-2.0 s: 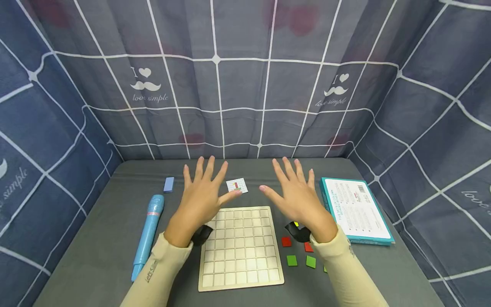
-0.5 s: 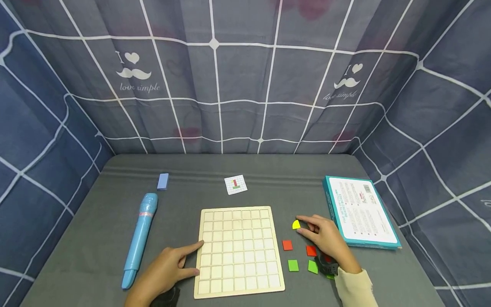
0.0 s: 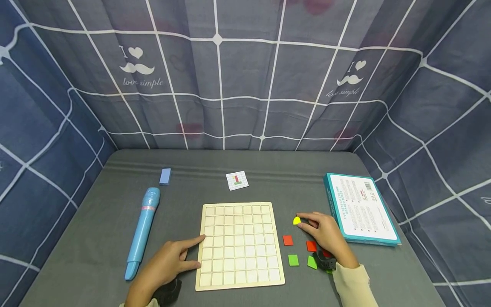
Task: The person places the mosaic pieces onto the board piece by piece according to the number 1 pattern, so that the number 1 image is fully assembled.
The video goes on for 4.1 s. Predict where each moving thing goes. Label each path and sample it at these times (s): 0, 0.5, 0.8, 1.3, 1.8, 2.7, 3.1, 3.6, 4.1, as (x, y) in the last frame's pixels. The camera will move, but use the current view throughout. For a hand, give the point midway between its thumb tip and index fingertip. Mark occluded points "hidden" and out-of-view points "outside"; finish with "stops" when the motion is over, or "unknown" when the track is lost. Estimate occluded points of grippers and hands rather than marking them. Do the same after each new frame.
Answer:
yellow quarter-circle mosaic piece: (296, 221) (296, 221) (297, 222) (290, 219) (269, 218) (235, 221) (229, 221) stops
right hand: (296, 222) (296, 222) (296, 223) (290, 223) (267, 220) (232, 225) (227, 223) stops

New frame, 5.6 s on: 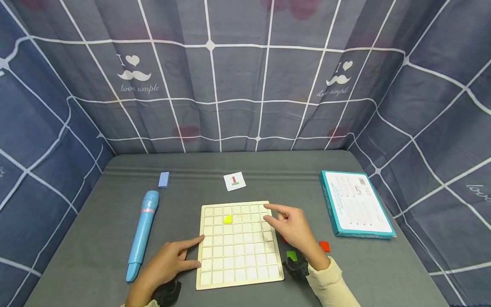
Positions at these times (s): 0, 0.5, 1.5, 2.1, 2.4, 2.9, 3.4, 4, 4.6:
red square mosaic piece: (283, 239) (283, 239) (285, 238) (286, 236) (287, 236) (285, 233) (270, 234) (253, 228) (243, 221)
right hand: (261, 214) (289, 234) (287, 241) (287, 240) (288, 239) (286, 237) (272, 236) (253, 230) (243, 223)

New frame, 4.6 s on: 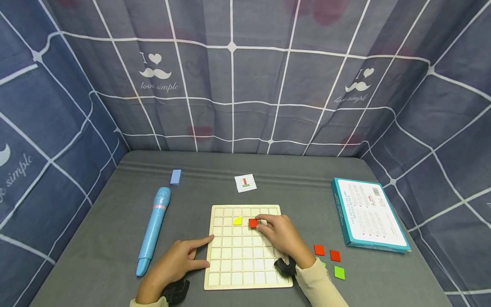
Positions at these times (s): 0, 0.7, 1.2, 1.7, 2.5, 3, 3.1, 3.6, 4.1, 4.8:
right hand: (253, 225) (247, 222) (248, 222) (248, 222) (266, 224) (293, 240) (300, 242) (316, 250) (321, 254) (321, 254)

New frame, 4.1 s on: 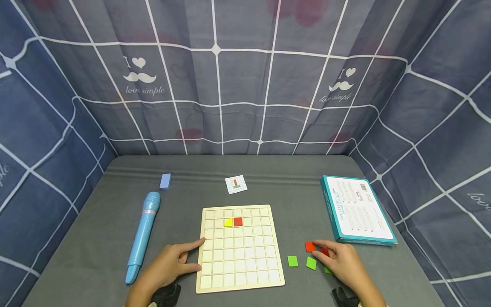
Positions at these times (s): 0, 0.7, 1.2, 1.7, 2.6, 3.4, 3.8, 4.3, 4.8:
red square mosaic piece: (310, 247) (310, 247) (310, 247) (305, 244) (287, 234) (265, 232) (254, 234) (245, 231) (238, 232)
right hand: (312, 251) (312, 251) (312, 252) (306, 249) (289, 240) (266, 236) (254, 237) (245, 236) (239, 235)

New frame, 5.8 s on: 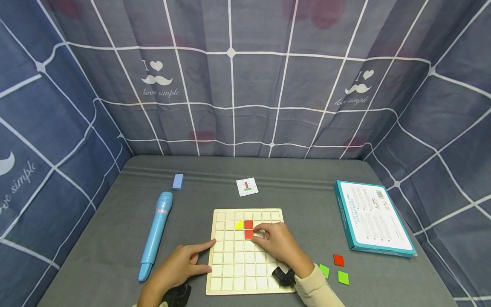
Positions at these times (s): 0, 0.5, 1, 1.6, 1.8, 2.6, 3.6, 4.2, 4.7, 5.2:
red square mosaic piece: (338, 260) (338, 260) (338, 260) (338, 260) (338, 260) (338, 260) (337, 257) (318, 252) (295, 243) (275, 243)
right hand: (250, 239) (263, 232) (302, 242) (334, 256) (338, 259) (339, 264) (336, 262) (318, 255) (294, 247) (273, 247)

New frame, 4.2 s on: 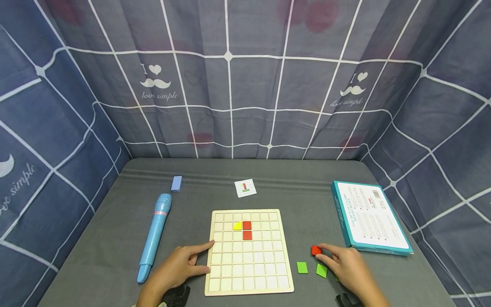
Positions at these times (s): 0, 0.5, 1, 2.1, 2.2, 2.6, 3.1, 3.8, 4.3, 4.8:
red square mosaic piece: (316, 251) (293, 242) (273, 243) (249, 246) stops
right hand: (316, 255) (292, 247) (271, 247) (246, 249) (246, 250) (245, 250) (245, 249) (245, 248) (246, 251) (263, 257)

